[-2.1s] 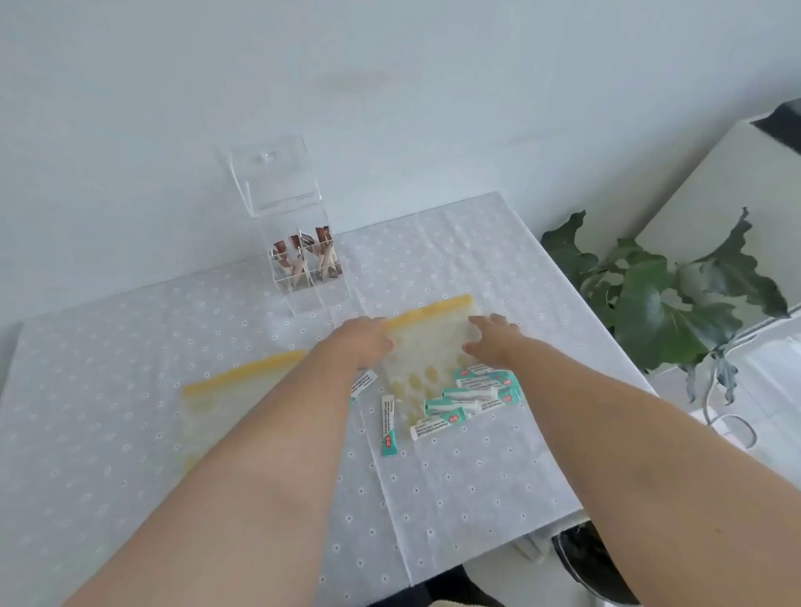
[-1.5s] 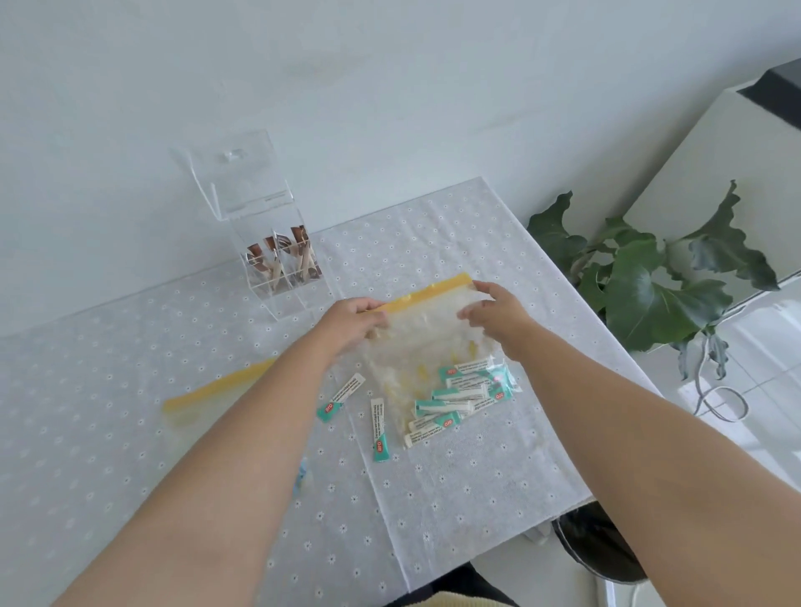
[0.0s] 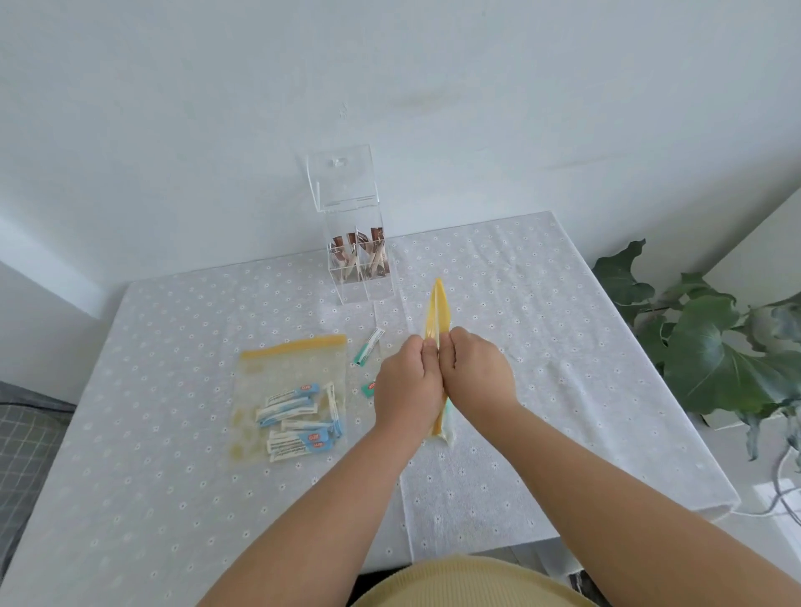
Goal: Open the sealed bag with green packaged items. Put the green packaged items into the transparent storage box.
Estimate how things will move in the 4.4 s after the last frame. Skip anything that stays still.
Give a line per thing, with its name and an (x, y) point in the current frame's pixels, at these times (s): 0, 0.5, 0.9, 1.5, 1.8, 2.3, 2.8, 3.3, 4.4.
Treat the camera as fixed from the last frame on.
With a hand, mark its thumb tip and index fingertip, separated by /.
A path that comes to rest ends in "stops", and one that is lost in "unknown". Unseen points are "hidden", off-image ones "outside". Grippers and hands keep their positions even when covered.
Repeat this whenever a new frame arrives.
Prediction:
yellow-trimmed zip bag for green packets: (439, 363) (436, 365) (437, 357) (388, 381) (397, 388) (399, 394) (395, 383) (391, 358) (387, 362)
first bunch of green-white packets: hidden hidden hidden hidden hidden hidden (383, 386) (396, 239) (374, 282)
left hand: (425, 339)/(424, 370) (404, 338)/(405, 362) (370, 375)/(381, 372) (371, 406)/(358, 347) (379, 420)/(381, 353) (384, 421)/(393, 360) (378, 408)/(383, 345) (355, 383)/(352, 331) (360, 382)/(357, 327)
right hand: (446, 335)/(457, 363) (464, 337)/(467, 349) (478, 270)/(488, 287) (402, 346)/(387, 343) (418, 383)/(414, 378) (405, 385)/(406, 379) (398, 376)/(396, 374) (379, 264)/(381, 252) (396, 332)/(371, 354)

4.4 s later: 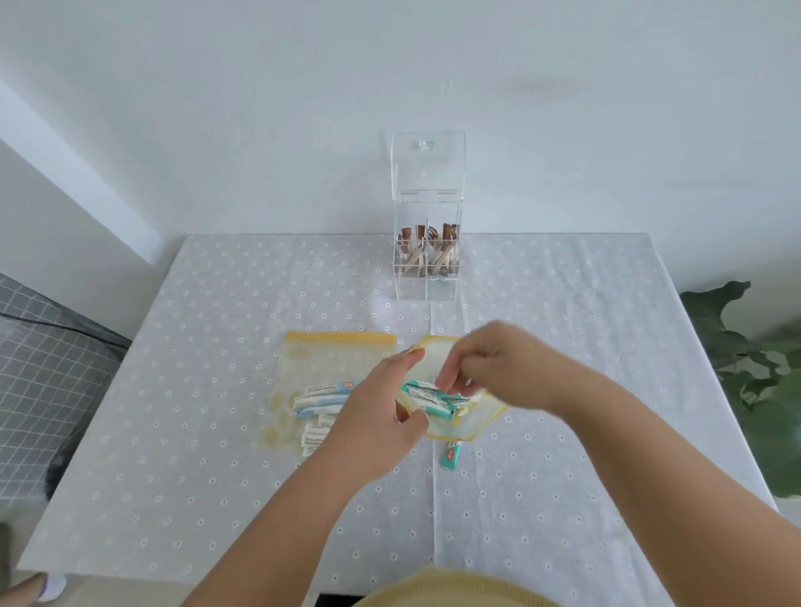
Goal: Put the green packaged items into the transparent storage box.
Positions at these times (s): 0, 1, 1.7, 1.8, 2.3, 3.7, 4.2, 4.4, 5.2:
yellow-trimmed zip bag for green packets: (451, 393) (448, 411) (456, 397) (454, 395) (457, 387) (456, 423) (453, 425) (445, 415) (451, 405)
second bunch of green-white packets: hidden (423, 400) (457, 238) (447, 246) (437, 273) stops
third bunch of green-white packets: hidden hidden hidden hidden hidden hidden (432, 400) (420, 412) (455, 238)
left hand: (417, 409)/(423, 346) (418, 426)/(427, 361) (414, 420)/(425, 353) (413, 416)/(425, 351) (416, 407)/(426, 344) (430, 441)/(446, 379) (422, 440)/(439, 380) (411, 433)/(419, 369) (410, 426)/(418, 362)
right hand: (469, 365)/(438, 386) (446, 403)/(440, 398) (473, 220)/(466, 221) (466, 232)/(457, 237) (489, 271)/(458, 280) (435, 406)/(432, 397) (438, 409)/(427, 398) (435, 413)/(421, 402) (463, 241)/(454, 238)

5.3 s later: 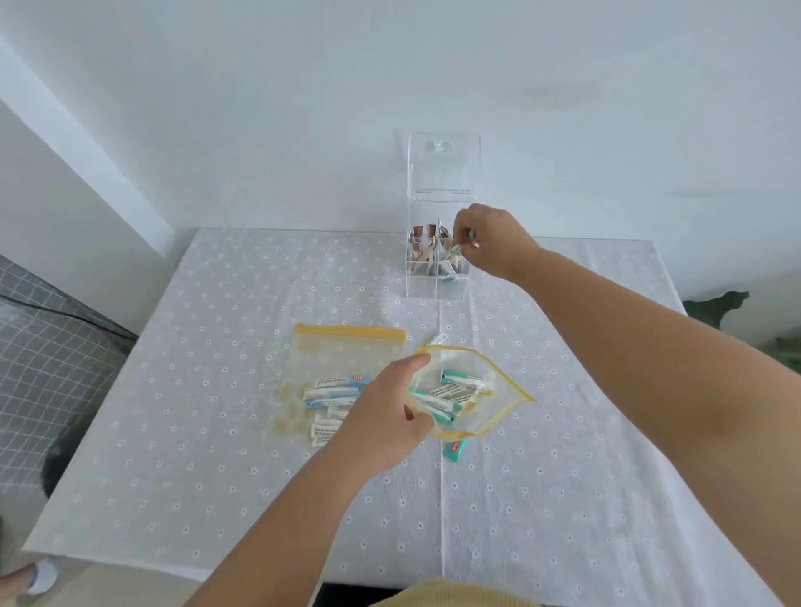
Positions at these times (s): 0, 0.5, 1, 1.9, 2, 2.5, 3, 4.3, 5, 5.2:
yellow-trimmed zip bag for green packets: (463, 393) (467, 387) (467, 393) (464, 416) (463, 416) (463, 422) (463, 421) (463, 394) stops
third bunch of green-white packets: (461, 245) (452, 270) (452, 270) (452, 270) (452, 270) (452, 270) (452, 270) (452, 270) hidden hidden
fourth bunch of green-white packets: hidden hidden hidden hidden hidden (432, 406) (432, 408) (504, 233) (451, 265) (451, 265)
left hand: (423, 414)/(432, 351) (428, 405)/(434, 344) (438, 415)/(448, 350) (438, 430)/(451, 372) (436, 430)/(451, 372) (436, 436)/(450, 379) (430, 430)/(438, 372) (419, 416)/(428, 351) (420, 409)/(429, 345) (425, 405)/(431, 342)
right hand: (471, 246)/(462, 245) (477, 251)/(450, 226) (458, 388)/(447, 382) (449, 394)/(439, 392) (447, 396)/(434, 391) (440, 415)/(421, 396) (424, 417)/(416, 415) (505, 227)/(506, 229) (485, 248)/(461, 252) (475, 353)/(445, 370)

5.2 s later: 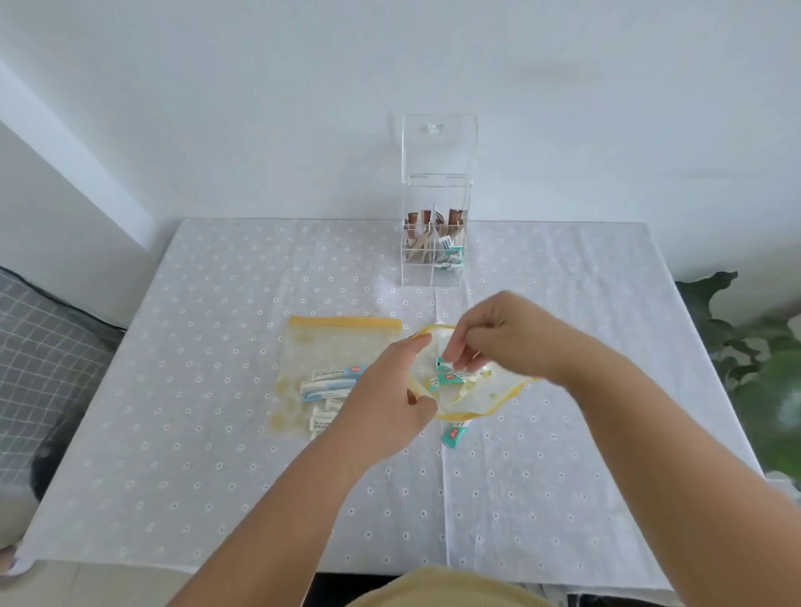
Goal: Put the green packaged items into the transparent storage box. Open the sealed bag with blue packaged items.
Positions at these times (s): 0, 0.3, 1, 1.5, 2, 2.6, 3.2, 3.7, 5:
yellow-trimmed zip bag for green packets: (468, 379) (464, 382) (477, 403) (469, 400) (459, 373) (458, 370) (465, 365) (462, 358) (534, 433)
fifth bunch of green-white packets: hidden hidden (443, 385) (440, 393) (478, 323) (452, 236) (451, 241) (446, 248) (446, 248)
green-white stick packet: hidden hidden hidden hidden (442, 379) (442, 379) (442, 379) (442, 379) (465, 442)
left hand: (427, 394)/(430, 330) (435, 402)/(449, 331) (447, 418)/(452, 357) (437, 416)/(440, 351) (417, 398)/(417, 332) (415, 395)/(419, 332) (425, 388)/(425, 325) (417, 385)/(419, 323) (486, 459)/(483, 439)
right hand: (477, 340)/(447, 359) (448, 369)/(446, 370) (453, 390)/(448, 381) (444, 405)/(435, 402) (479, 333)/(471, 325) (464, 232)/(459, 237) (472, 229)/(449, 230) (475, 225)/(456, 229) (597, 382)/(593, 388)

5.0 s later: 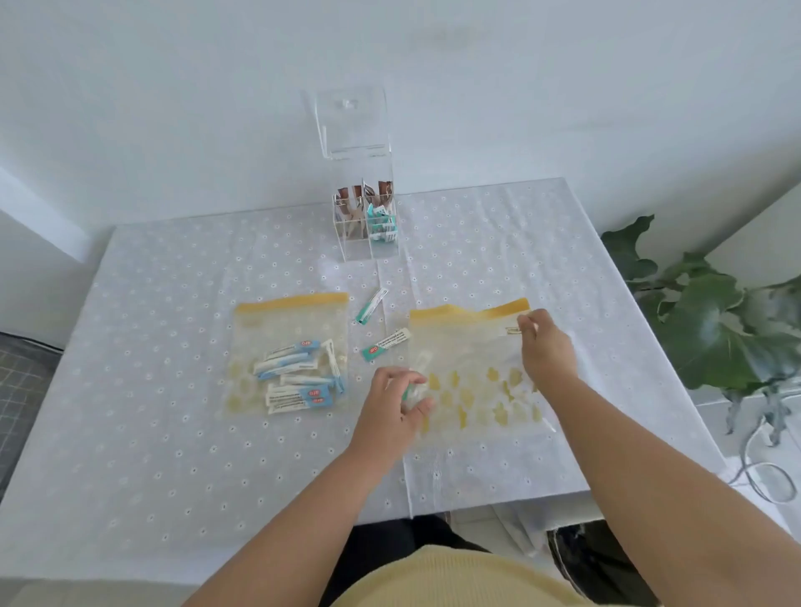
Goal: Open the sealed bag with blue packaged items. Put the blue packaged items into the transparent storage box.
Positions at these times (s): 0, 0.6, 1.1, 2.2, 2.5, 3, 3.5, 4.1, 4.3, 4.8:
yellow-trimmed zip bag for green packets: (476, 372) (492, 371) (506, 357) stops
yellow-trimmed zip bag for blue packets: (289, 357) (282, 362) (248, 400) (285, 388) (285, 389) (303, 385) (301, 388) (298, 389) (302, 387) (308, 383)
green-white stick packet: (414, 390) (404, 370) stops
first bunch of blue-white packets: hidden hidden hidden hidden hidden hidden hidden (302, 373) (306, 378) (320, 346)
left hand: (432, 400)/(428, 384) (311, 417)/(314, 380) (289, 389)/(274, 389) (328, 381)/(328, 398) (317, 377)/(319, 397) (258, 406)/(257, 418) (286, 397)/(298, 360) (284, 396)/(279, 356) (282, 390)/(277, 351) (284, 387)/(280, 347)
right hand: (526, 317)/(525, 325) (477, 365)/(479, 337) (424, 350)/(415, 334) (341, 379)/(344, 397) (338, 373)/(348, 393) (374, 363)/(380, 374) (305, 382)/(326, 380) (308, 383)/(311, 378) (309, 389)/(312, 386) (300, 353)/(320, 343)

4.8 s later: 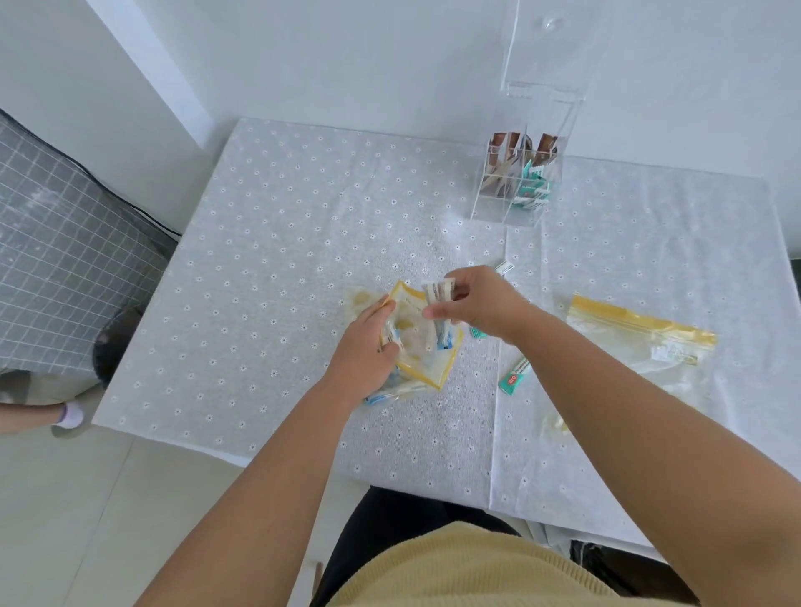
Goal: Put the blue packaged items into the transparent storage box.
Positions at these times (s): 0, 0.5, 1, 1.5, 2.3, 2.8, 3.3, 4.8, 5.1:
yellow-trimmed zip bag for blue packets: (407, 342) (409, 337) (409, 336) (405, 337) (403, 343) (411, 347) (409, 353) (415, 350) (420, 352)
green-white stick packet: (501, 269) (501, 269) (501, 269) (501, 269) (501, 269) (501, 269) (501, 269) (448, 274) (451, 276)
first bunch of blue-white packets: (442, 314) (516, 131) (502, 170) (495, 200) stops
second bunch of blue-white packets: hidden hidden hidden hidden (399, 331) (425, 330) (412, 330) (491, 191) (491, 191)
left hand: (390, 342)/(393, 300) (394, 339)/(398, 296) (394, 339)/(398, 294) (393, 341)/(397, 295) (388, 340)/(389, 295) (400, 337)/(402, 305) (418, 325)/(401, 333) (396, 338)/(403, 314) (403, 340)/(409, 314)
right hand: (423, 317)/(441, 310) (509, 126)/(519, 124) (494, 162)/(501, 150) (442, 297)/(425, 308) (412, 338)/(415, 339) (417, 337)/(428, 326) (399, 347)/(404, 337) (447, 279)/(447, 269) (449, 283)/(449, 276)

